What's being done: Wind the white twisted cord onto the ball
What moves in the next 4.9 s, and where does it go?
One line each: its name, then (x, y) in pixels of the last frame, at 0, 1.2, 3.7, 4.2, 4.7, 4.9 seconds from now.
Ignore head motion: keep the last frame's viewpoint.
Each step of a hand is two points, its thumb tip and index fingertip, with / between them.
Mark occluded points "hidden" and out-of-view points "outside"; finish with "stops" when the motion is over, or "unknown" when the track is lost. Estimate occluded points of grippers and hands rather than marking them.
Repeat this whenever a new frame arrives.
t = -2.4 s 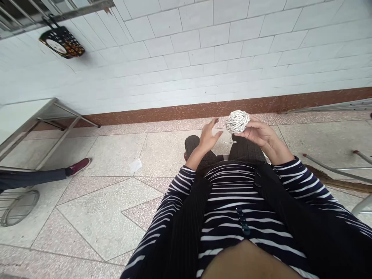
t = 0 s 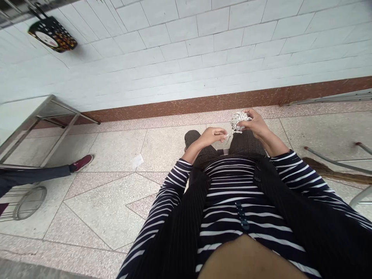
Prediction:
ball of white twisted cord: (240, 122) (239, 122) (256, 89) (277, 72) (245, 97) (246, 97)
left hand: (228, 137)/(227, 136) (220, 123)/(220, 133) (215, 129)/(214, 132) (209, 116)/(212, 118) (238, 112)/(237, 111) (243, 113)/(238, 121)
right hand: (236, 125)/(242, 114) (234, 124)/(242, 117) (247, 99)/(257, 83) unknown

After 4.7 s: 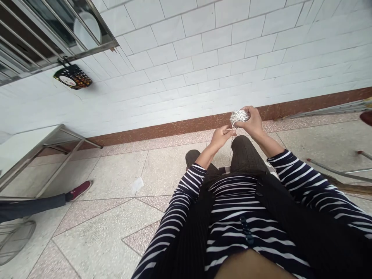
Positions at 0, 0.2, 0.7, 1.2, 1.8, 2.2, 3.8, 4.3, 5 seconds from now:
ball of white twisted cord: (239, 117) (239, 117) (242, 121) (273, 84) (248, 116) (239, 142) (233, 143) (230, 150) (235, 149)
left hand: (235, 131)/(234, 130) (239, 132)/(236, 139) (211, 137)/(210, 144) (197, 118)/(198, 123) (195, 124)/(198, 124) (194, 115)/(196, 116) (226, 136)/(228, 139) (224, 145)/(229, 145) (228, 144)/(225, 138)
right hand: (235, 125)/(240, 112) (235, 126)/(240, 112) (239, 127)/(244, 114) (263, 98)/(274, 76) (244, 124)/(246, 110) (241, 144)/(234, 134) (231, 145)/(234, 140) (232, 147)/(230, 144) (234, 148)/(232, 143)

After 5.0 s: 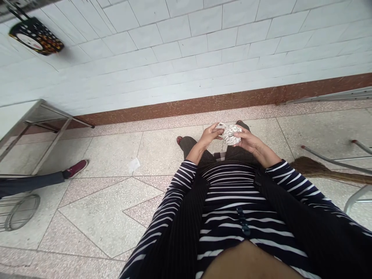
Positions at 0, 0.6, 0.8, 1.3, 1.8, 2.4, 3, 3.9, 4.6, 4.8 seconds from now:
ball of white twisted cord: (232, 135) (240, 129) (239, 130) (238, 128) (239, 129) (236, 126) (232, 130) (232, 110) (224, 132) (227, 132)
left hand: (225, 129)/(223, 122) (200, 121)/(203, 127) (199, 120)/(202, 124) (199, 126)/(202, 128) (223, 123)/(222, 129) (225, 126)/(226, 128) (222, 122)/(224, 123) (224, 142)/(227, 146) (220, 123)/(221, 126) (218, 119)/(218, 120)
right hand: (231, 135)/(230, 129) (242, 127)/(240, 122) (242, 128)/(238, 122) (238, 126)/(236, 121) (238, 125)/(239, 123) (238, 122)/(236, 121) (235, 131)/(231, 124) (225, 116)/(234, 104) (224, 135)/(222, 126) (232, 132)/(227, 128)

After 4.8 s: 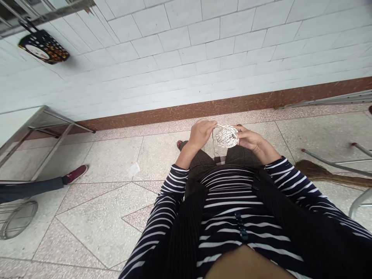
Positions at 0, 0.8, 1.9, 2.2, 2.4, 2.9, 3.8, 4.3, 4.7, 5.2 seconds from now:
ball of white twisted cord: (227, 136) (232, 128) (237, 91) (240, 87) (239, 92) (230, 110) (269, 79) (288, 71) (237, 94) (234, 103)
left hand: (217, 124)/(218, 125) (211, 122)/(214, 123) (211, 140)/(213, 144) (208, 134)/(212, 136) (209, 138)/(213, 140) (228, 132)/(228, 125) (205, 129)/(208, 129) (198, 130)/(199, 132) (209, 124)/(212, 123) (226, 126)/(225, 134)
right hand: (232, 137)/(227, 132) (238, 132)/(230, 122) (240, 94)/(232, 82) (250, 88)/(235, 70) (244, 94)/(231, 76) (230, 113)/(229, 101) (270, 86)/(266, 75) (295, 77)/(286, 44) (238, 95)/(233, 78) (232, 104)/(237, 94)

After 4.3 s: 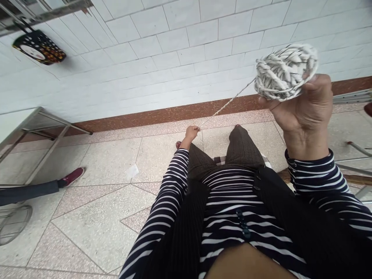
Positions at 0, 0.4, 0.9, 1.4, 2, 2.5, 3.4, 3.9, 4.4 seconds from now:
ball of white twisted cord: (285, 72) (237, 94) (233, 103) (225, 129) (228, 138) (232, 115) (234, 109) (241, 103) (224, 109)
left hand: (197, 131)/(198, 133) (209, 125)/(211, 124) (226, 127)/(225, 134) (222, 127)/(223, 132) (210, 125)/(213, 127) (224, 135)/(225, 138) (222, 143)/(221, 137) (208, 140)/(210, 141) (222, 126)/(223, 134)
right hand: (296, 77)/(285, 45) (239, 95)/(233, 78) (232, 104)/(236, 94) (223, 134)/(224, 123) (231, 143)/(226, 131) (230, 119)/(238, 108) (229, 115)/(241, 100) (235, 108)/(246, 93) (222, 114)/(229, 102)

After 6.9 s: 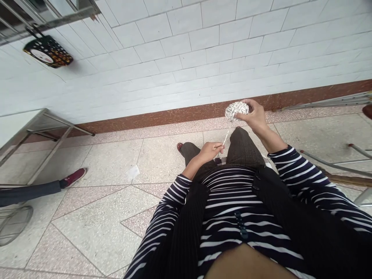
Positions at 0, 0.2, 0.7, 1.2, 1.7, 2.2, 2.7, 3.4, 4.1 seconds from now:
ball of white twisted cord: (237, 111) (230, 126) (225, 139) (232, 127) (237, 106) (234, 112) (242, 100) (236, 99) (234, 110)
left hand: (223, 147)/(223, 154) (223, 140)/(226, 143) (219, 129)/(221, 130) (220, 132)/(221, 139) (221, 140)/(221, 146) (218, 134)/(220, 132) (218, 137)/(219, 142) (213, 137)/(214, 132) (224, 140)/(223, 147)
right hand: (233, 116)/(239, 104) (227, 131)/(230, 119) (231, 140)/(227, 136) (238, 129)/(232, 119) (244, 108)/(237, 97) (238, 112)/(234, 105) (246, 98)/(240, 92) (242, 102)/(234, 86) (231, 119)/(237, 105)

